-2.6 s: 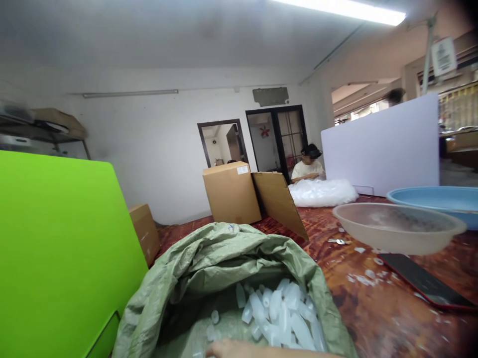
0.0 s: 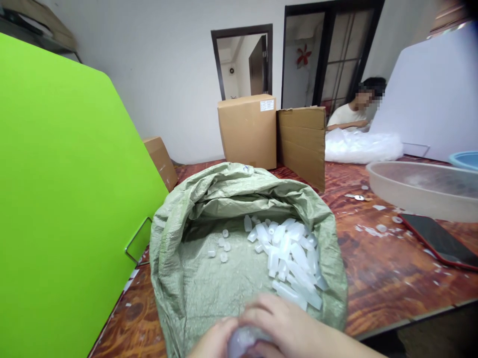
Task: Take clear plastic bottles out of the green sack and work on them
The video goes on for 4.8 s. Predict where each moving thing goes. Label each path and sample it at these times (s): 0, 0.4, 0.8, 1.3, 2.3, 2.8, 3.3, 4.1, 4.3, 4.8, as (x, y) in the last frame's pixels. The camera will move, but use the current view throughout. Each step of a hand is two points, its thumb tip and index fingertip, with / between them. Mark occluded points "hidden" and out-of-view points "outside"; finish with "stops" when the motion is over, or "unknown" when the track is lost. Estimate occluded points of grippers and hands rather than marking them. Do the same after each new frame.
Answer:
clear plastic bottle: (245, 341) (252, 354) outside outside hidden hidden hidden hidden hidden hidden
pair of clear plastic bottles: (293, 293) (293, 293) (293, 293) (293, 293) (293, 293) (293, 293) (294, 291) (272, 286) (259, 294) (248, 320)
left hand: outside/(255, 331) outside/(257, 341) outside/(256, 356) outside unknown
right hand: outside/(242, 325) (249, 348)/(252, 336) outside/(233, 356) outside (250, 277)/(243, 268) (322, 288)/(313, 285) (319, 298)/(313, 286) (288, 319)/(279, 310) (293, 303)/(284, 285) (277, 328)/(261, 322)

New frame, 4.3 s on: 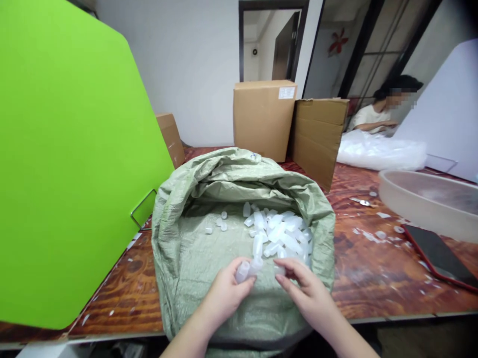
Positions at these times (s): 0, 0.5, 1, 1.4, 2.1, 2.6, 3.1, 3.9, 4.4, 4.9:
pair of clear plastic bottles: (247, 270) (233, 288) (232, 285) (226, 283) (229, 282) (222, 284) (223, 287) (221, 291) stops
small clear plastic cap: (249, 222) (249, 222) (249, 222) (249, 222) (247, 222) (226, 275) hidden hidden hidden hidden
left hand: (257, 278)/(256, 267) (238, 303)/(240, 287) (229, 294)/(233, 284) (228, 295)/(229, 283) (228, 294)/(228, 282) (228, 297)/(229, 281) (228, 301)/(230, 285) (228, 310)/(232, 291) (227, 309)/(232, 293) (228, 306)/(232, 288)
right hand: (277, 281)/(271, 265) (258, 298)/(245, 291) (246, 285)/(246, 286) (240, 288)/(238, 279) (253, 233)/(249, 234) (222, 283)/(218, 274) (217, 286)/(227, 283) (219, 307)/(212, 289) (219, 298)/(222, 294) (222, 300)/(225, 285)

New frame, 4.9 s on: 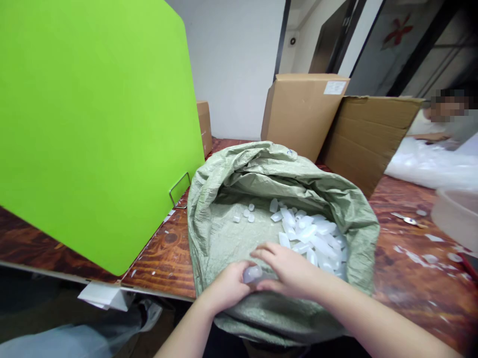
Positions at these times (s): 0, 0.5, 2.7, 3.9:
left hand: (259, 288)/(262, 274) (261, 286)/(261, 275) (261, 288)/(261, 278) (307, 259)/(301, 250)
right hand: (257, 281)/(258, 269) (256, 276)/(261, 271) (350, 269)/(345, 255) (354, 269)/(348, 258)

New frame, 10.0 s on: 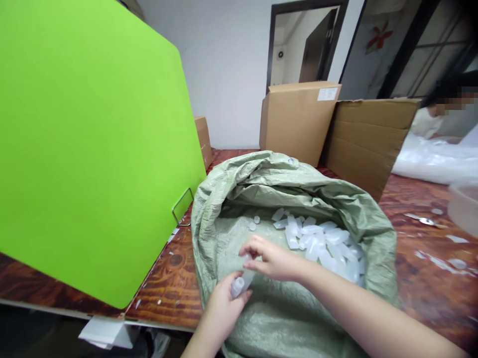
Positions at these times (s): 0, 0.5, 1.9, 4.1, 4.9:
pair of clear plastic bottles: (242, 282) (270, 316) (280, 336) hidden hidden
clear plastic bottle: (333, 288) (333, 288) (333, 288) (333, 288) (344, 311)
left hand: (249, 292)/(246, 278) (275, 353)/(276, 330) outside/(277, 348) outside (331, 311)/(332, 304)
right hand: (246, 265)/(242, 256) (279, 322)/(262, 315) (270, 321)/(275, 321) (390, 283)/(380, 270) (376, 326)/(359, 303)

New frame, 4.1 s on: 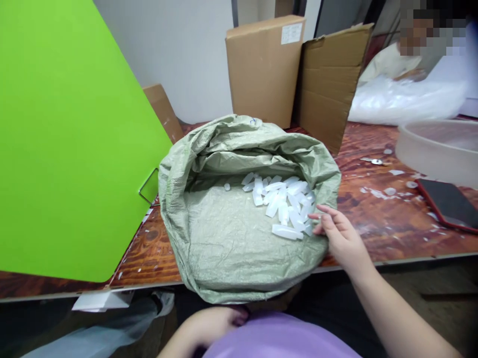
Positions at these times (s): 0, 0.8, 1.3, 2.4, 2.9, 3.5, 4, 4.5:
clear plastic bottle: (287, 233) (291, 245) (262, 268) (223, 260) (204, 316) hidden hidden hidden
clear plastic bottle: hidden hidden hidden hidden hidden hidden (279, 208) (272, 247)
small clear plastic cap: (227, 187) (227, 187) (227, 187) (227, 187) (225, 189) (273, 215) (300, 230) hidden
left hand: (250, 335)/(255, 327) (277, 247)/(280, 242) (258, 289)/(259, 284) (223, 263)/(223, 267) (204, 342)/(208, 317) (247, 337)/(255, 319) (276, 208)/(273, 203) (264, 260)/(273, 252)
right hand: (321, 217)/(318, 209) (306, 250)/(299, 237) (272, 276)/(263, 270) (218, 260)/(219, 258) (227, 192)/(224, 192) (268, 223)/(267, 212) (299, 236)/(296, 225) (283, 253)/(274, 242)

